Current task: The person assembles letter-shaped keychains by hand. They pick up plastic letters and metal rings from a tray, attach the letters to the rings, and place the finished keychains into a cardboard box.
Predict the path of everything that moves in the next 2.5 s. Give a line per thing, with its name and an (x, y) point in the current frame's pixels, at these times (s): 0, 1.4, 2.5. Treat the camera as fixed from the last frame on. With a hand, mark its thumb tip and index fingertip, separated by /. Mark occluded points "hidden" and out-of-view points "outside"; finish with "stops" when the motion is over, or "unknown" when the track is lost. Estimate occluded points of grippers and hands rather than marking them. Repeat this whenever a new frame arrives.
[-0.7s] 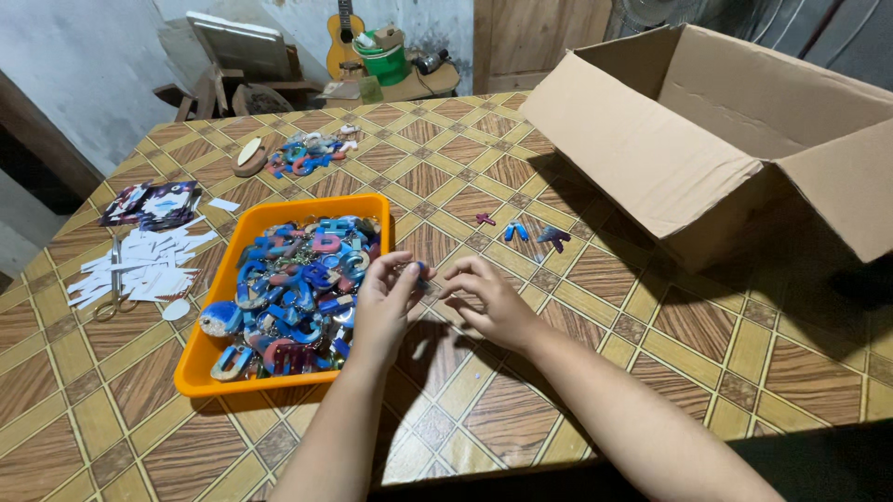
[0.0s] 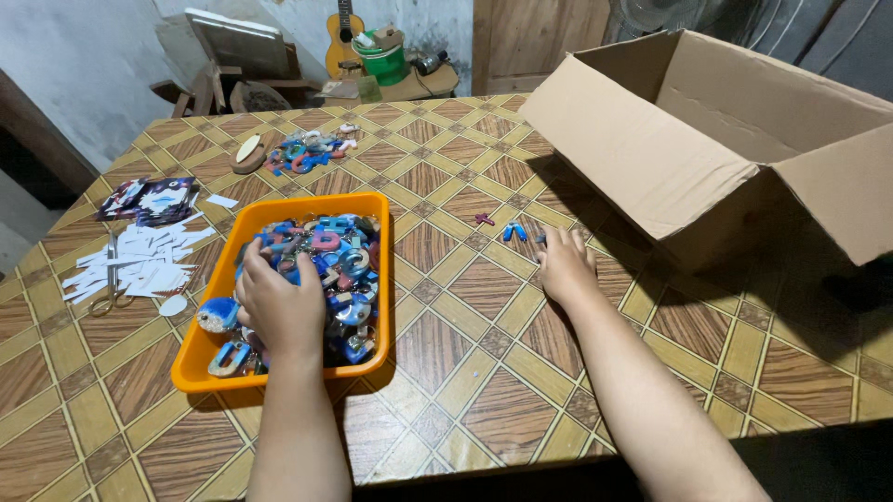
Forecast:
purple and blue letter K: (540, 238) (467, 264) (470, 279)
left hand: (305, 259)/(257, 243) (457, 295)/(452, 258) (452, 281)/(472, 296)
right hand: (540, 255)/(543, 229) (486, 260)/(481, 247) (483, 254)/(481, 272)

